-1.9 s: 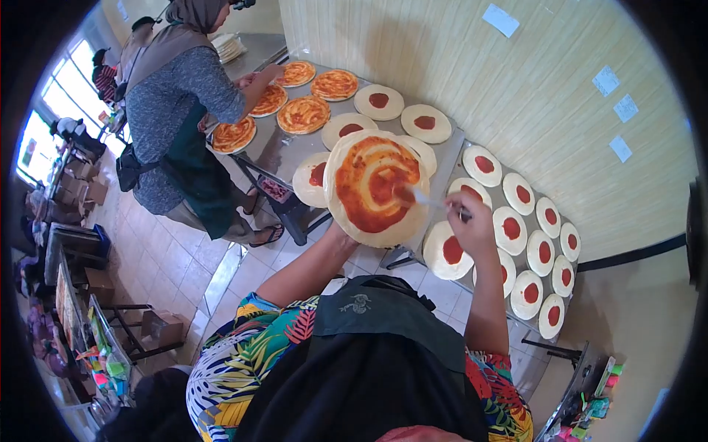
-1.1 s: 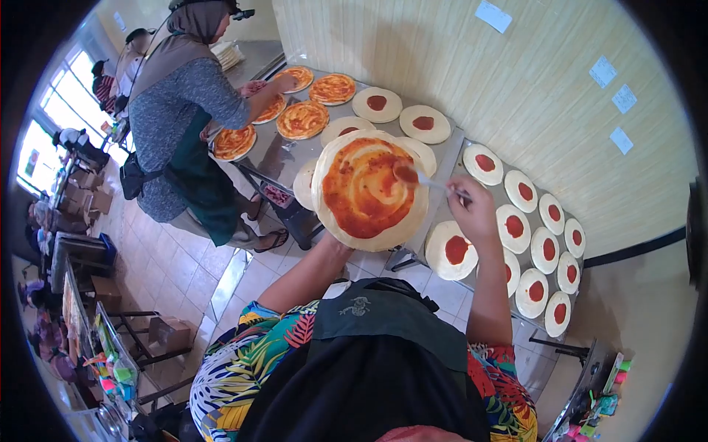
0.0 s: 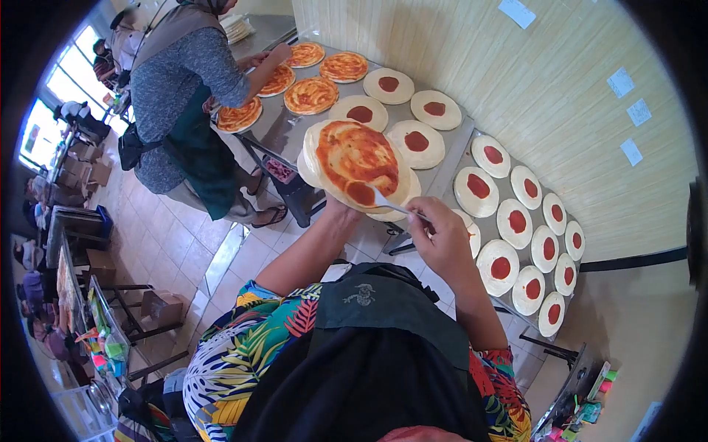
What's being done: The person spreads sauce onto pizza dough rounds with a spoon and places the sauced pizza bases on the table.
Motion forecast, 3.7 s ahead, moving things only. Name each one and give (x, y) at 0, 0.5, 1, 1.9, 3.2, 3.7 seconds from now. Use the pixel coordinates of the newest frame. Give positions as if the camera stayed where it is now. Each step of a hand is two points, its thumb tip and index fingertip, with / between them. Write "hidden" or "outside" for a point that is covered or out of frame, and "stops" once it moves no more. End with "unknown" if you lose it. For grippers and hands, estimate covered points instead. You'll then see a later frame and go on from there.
sauced pizza dough round: (356, 166) (362, 167) hidden hidden (404, 193) (396, 190)
metal spoon: (386, 203) (428, 186) (454, 157) (459, 160) (405, 153) (397, 173)
right hand: (416, 216)/(414, 206) (443, 204)/(444, 197) (476, 185)/(475, 173) (484, 185)/(483, 178) (433, 165)/(432, 157) (427, 176)/(423, 169)

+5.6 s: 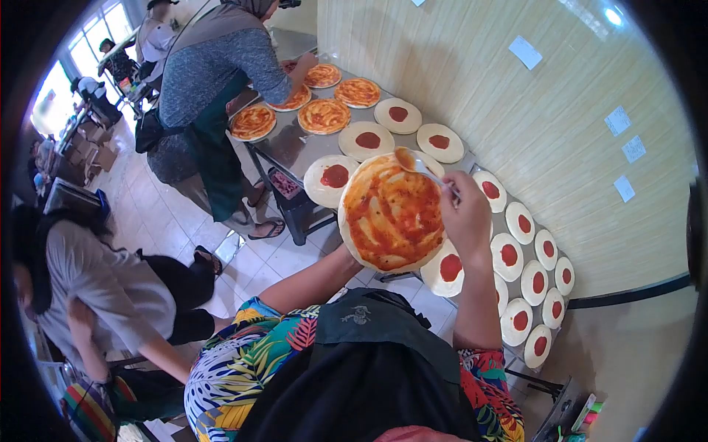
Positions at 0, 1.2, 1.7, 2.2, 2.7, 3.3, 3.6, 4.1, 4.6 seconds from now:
sauced pizza dough round: (393, 212) (392, 209) (397, 201) (391, 196) (375, 185) (364, 181) (368, 182) (377, 186) hidden
metal spoon: (427, 173) (399, 186) (413, 174) (405, 213) (405, 223) (416, 208) (433, 193) (446, 206) (460, 173)
left hand: (366, 192)/(399, 182) (385, 187)/(409, 183) (381, 180)/(410, 175) (375, 166)/(404, 159) (368, 161)/(392, 153) (351, 157)/(382, 145) (353, 158)/(388, 146) (353, 164)/(391, 152) unknown
right hand: (445, 189)/(444, 181) (422, 191)/(422, 185) (435, 191)/(435, 186) (431, 220)/(430, 213) (428, 234)/(428, 226) (434, 230)/(436, 221) (453, 214)/(455, 206) (474, 212)/(473, 205) (481, 177)/(479, 171)

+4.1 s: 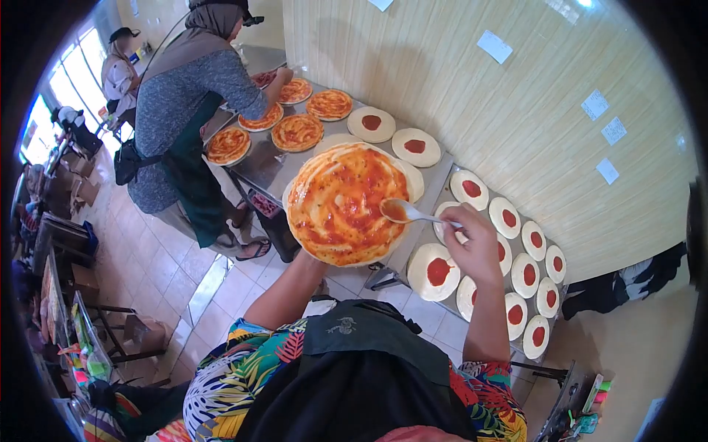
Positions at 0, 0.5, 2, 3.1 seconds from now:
metal spoon: (420, 217) (432, 180) (383, 201) (374, 195)
right hand: (449, 219)/(448, 213) (454, 183)/(451, 176) (412, 214)/(412, 207) (398, 206)/(397, 200)

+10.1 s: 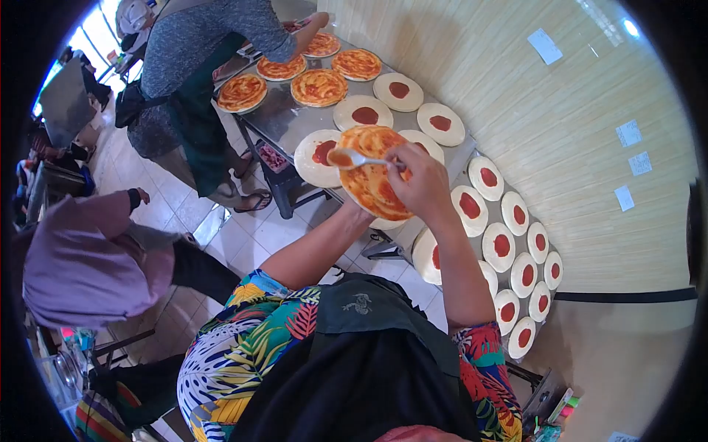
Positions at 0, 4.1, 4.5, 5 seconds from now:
sauced pizza dough round: (376, 172) hidden (389, 187) (354, 175)
metal spoon: (367, 161) (416, 179) (413, 178) (400, 157)
right hand: (395, 166)/(395, 159) (438, 190)/(436, 183) (433, 182)/(432, 176) (419, 175)/(419, 164)

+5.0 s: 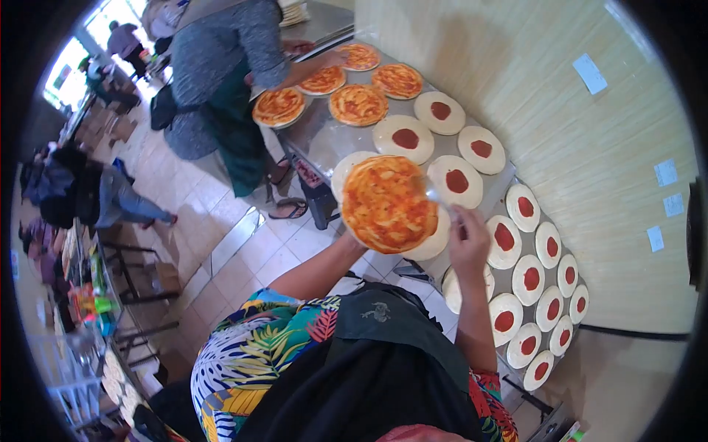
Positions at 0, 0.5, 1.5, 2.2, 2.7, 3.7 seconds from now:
sauced pizza dough round: (389, 204) (306, 141) (315, 136) stops
metal spoon: (436, 199) (426, 168) (412, 152) (407, 162) (416, 173) (433, 198)
left hand: (360, 181)/(388, 170) (315, 131)/(334, 133) (265, 137)/(285, 150) (258, 49)/(309, 51) (116, 66)/(246, 45) (346, 279)/(356, 277)
right hand: (453, 220)/(454, 208) (437, 189)/(438, 180) (426, 165)/(425, 158) (416, 176)/(415, 169) (413, 167)/(412, 159) (449, 216)/(447, 208)

